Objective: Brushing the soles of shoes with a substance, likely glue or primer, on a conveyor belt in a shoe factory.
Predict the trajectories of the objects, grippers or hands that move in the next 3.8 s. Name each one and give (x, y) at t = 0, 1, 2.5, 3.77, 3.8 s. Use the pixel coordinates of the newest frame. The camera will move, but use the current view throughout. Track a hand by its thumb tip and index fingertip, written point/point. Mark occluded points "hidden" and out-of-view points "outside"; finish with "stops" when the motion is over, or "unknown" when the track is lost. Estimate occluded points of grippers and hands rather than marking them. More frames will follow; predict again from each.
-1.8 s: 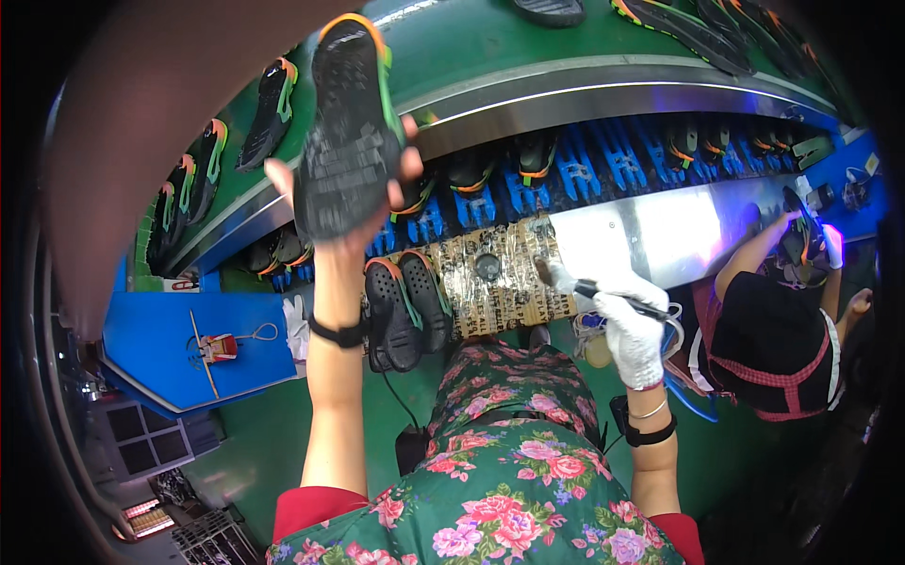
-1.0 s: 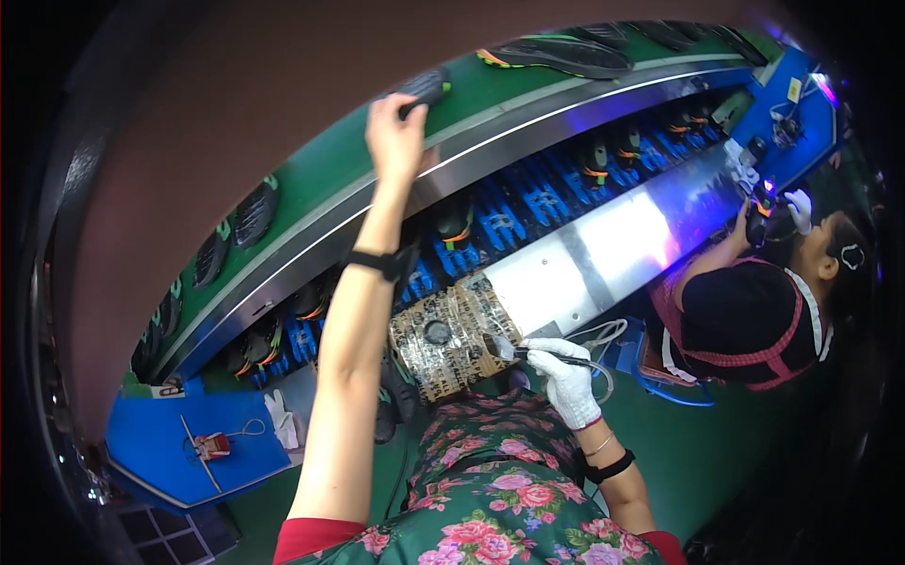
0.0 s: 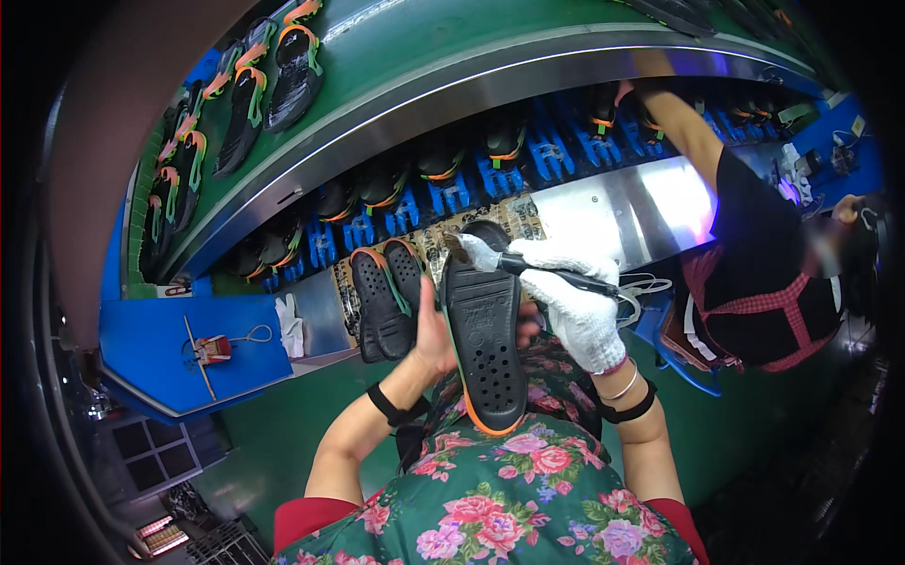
black-handled glue brush: (520, 266) (533, 212) (541, 294) (566, 309) (567, 303)
black sole with orange-green trim: (484, 332) (504, 258) (540, 212) (552, 189) (553, 189)
left hand: (421, 273)/(512, 284) (419, 262)/(488, 231) (517, 239)/(559, 251) (445, 201)/(540, 209) (449, 201)/(540, 210)
right hand: (528, 282)/(522, 254) (531, 270)/(526, 241) (548, 312)/(546, 291) (565, 328)/(568, 311) (564, 330)/(568, 313)

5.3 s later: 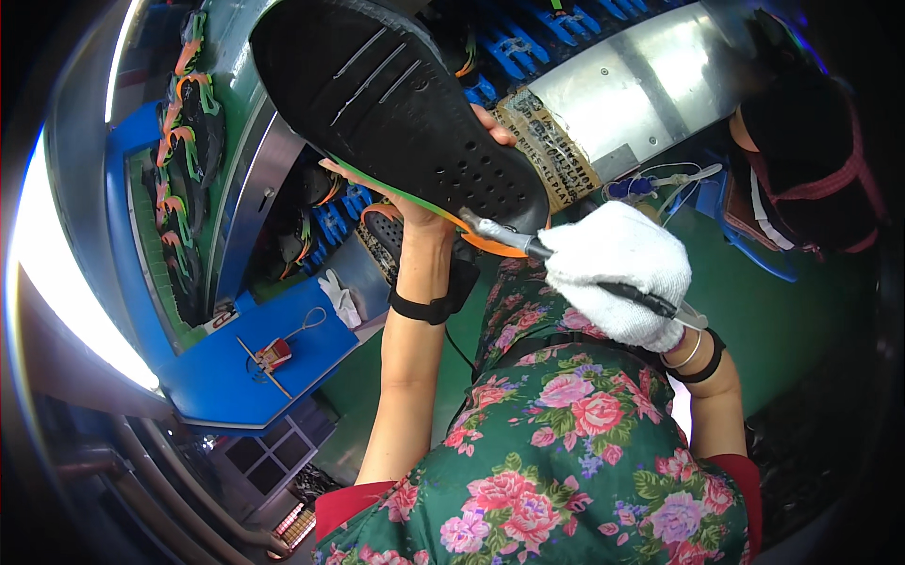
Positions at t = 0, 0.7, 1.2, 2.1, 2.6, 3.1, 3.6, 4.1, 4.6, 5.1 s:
black-handled glue brush: (544, 250) (563, 269) (526, 279) (589, 230) (556, 142) (532, 145) (494, 192) (512, 176) (506, 260) (542, 225)
black sole with orange-green trim: (403, 124) (442, 123) (524, 153) (506, 179) (521, 161) (531, 168) (495, 141) (438, 129) (420, 119) (427, 117)
left hand: (330, 169)/(468, 115) (349, 148)/(496, 113) (412, 118)/(533, 117) (440, 186)/(507, 170) (458, 187)/(540, 154) (472, 197)/(554, 172) (443, 179)/(533, 149) (390, 156)/(492, 80) (374, 149)/(471, 65) (377, 154)/(479, 67)
right hand: (555, 285)/(550, 271) (571, 286)/(565, 270) (565, 308)/(536, 303) (570, 238)/(563, 219) (587, 194)/(564, 158) (555, 225)/(516, 187) (537, 230)/(510, 212) (533, 234)/(510, 211) (532, 275)/(514, 265) (558, 267)/(546, 252)

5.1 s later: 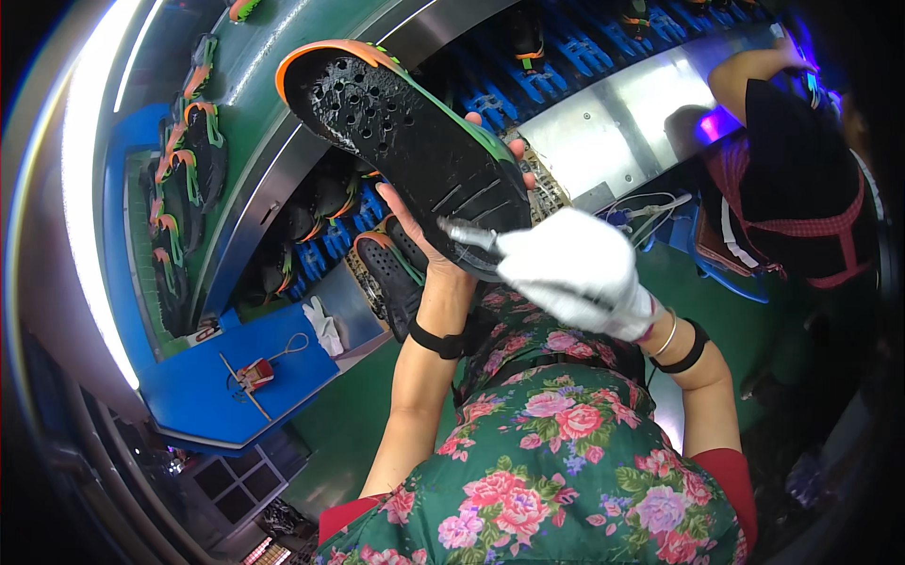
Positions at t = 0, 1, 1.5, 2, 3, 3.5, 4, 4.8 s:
black-handled glue brush: (506, 247) (520, 311) (515, 279) (536, 130) (569, 196) (572, 219) (618, 241) (615, 231)
black sole with orange-green trim: (413, 155) (498, 162) (500, 137) (505, 197) (240, 159) (209, 105) stops
left hand: (369, 184)/(459, 113) (410, 163)/(494, 147) (425, 145)/(495, 136) (477, 193)/(530, 180) (178, 204)/(222, 108) (240, 121)/(283, 77) outside outside
right hand: (521, 284)/(509, 269) (545, 333)/(529, 323) (529, 297)/(525, 288) (563, 155)/(544, 143) (590, 198)/(585, 185) (582, 223)/(574, 208) (618, 242)/(614, 226) (616, 235)/(615, 220)

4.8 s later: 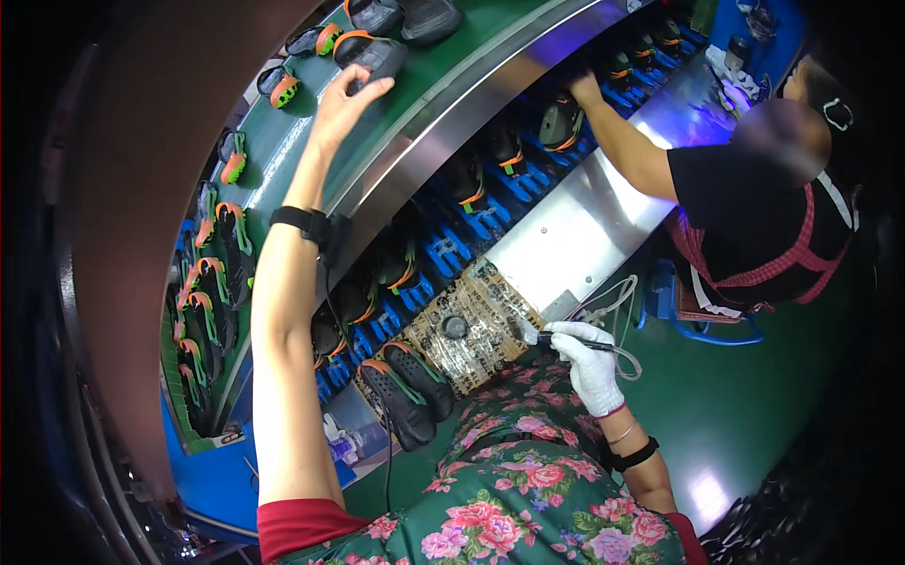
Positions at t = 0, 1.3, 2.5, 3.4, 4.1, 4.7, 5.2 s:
black-handled glue brush: (557, 339) (508, 341) (398, 340) (374, 396) (391, 409) (414, 420) (430, 399)
black sole with orange-green trim: (369, 55) (335, 375) (452, 373) (430, 352) (414, 358) (397, 362) (382, 352)
left hand: (387, 93)/(362, 100) (249, 364)/(264, 343) (385, 392)/(443, 335) (390, 383)/(438, 345) (377, 382)/(428, 346) (349, 386)/(423, 342) (333, 384)/(404, 328)
right hand: (558, 342)/(556, 330) (521, 343)/(509, 328) (426, 381)/(412, 372) (412, 414)/(386, 400) (420, 417)/(393, 407) (436, 437)/(412, 433) (452, 429)/(431, 423)

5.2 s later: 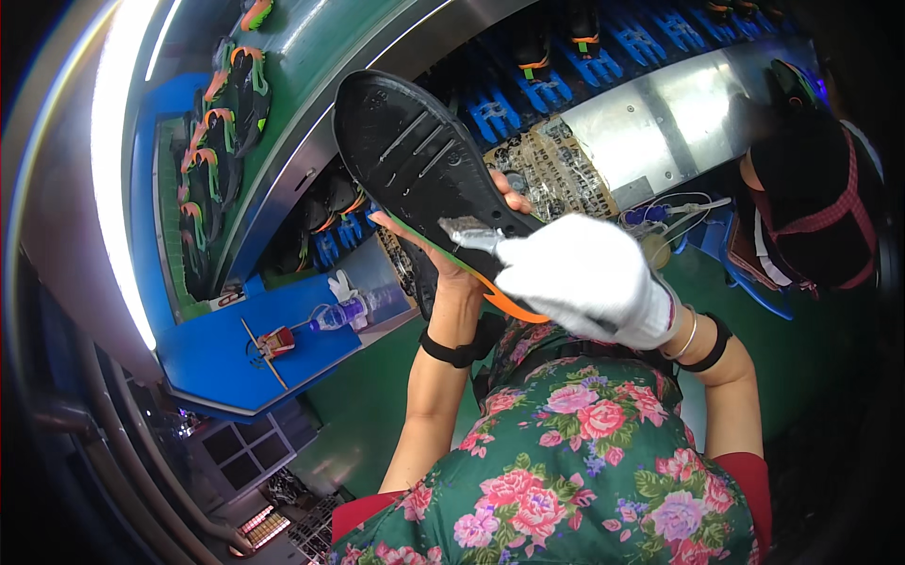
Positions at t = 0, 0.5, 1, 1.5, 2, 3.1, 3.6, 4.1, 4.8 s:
black-handled glue brush: (506, 246) (524, 257) (533, 243) (545, 243) (547, 257) (543, 276) (552, 285) (585, 284) (669, 220)
black sole with orange-green trim: (431, 191) (420, 172) (421, 152) (419, 142) (430, 136) (437, 141) (512, 165) (519, 178) hidden
left hand: (363, 227)/(471, 160) (340, 222)/(443, 139) (334, 206)/(441, 115) (327, 199)/(450, 105) (330, 189)/(461, 103) (327, 192)/(476, 115) (379, 142)/(532, 105) (478, 111)/(523, 123) unknown
right hand: (526, 291)/(507, 277) (537, 282)/(528, 269) (551, 269)/(540, 251) (560, 266)/(555, 251) (562, 285)/(553, 265) (563, 299)/(557, 278) (574, 310)/(562, 297) (576, 307)/(566, 296) (638, 210)/(635, 187)

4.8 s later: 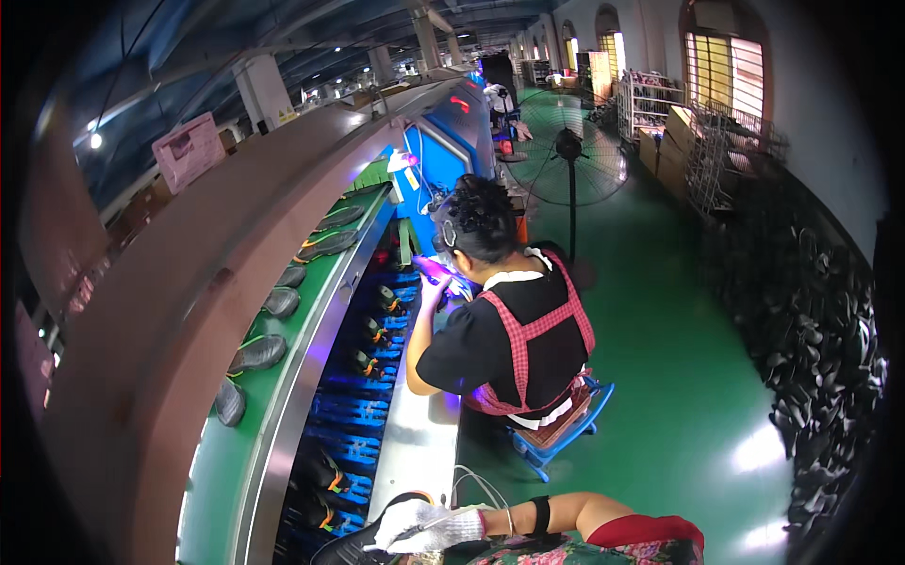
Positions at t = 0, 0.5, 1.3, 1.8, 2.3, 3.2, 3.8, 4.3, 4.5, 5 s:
black-handled glue brush: (410, 533) (402, 537) outside outside outside outside outside outside outside outside
right hand: (392, 544)/(380, 539) (390, 554)/(376, 546) outside outside outside outside outside outside outside outside

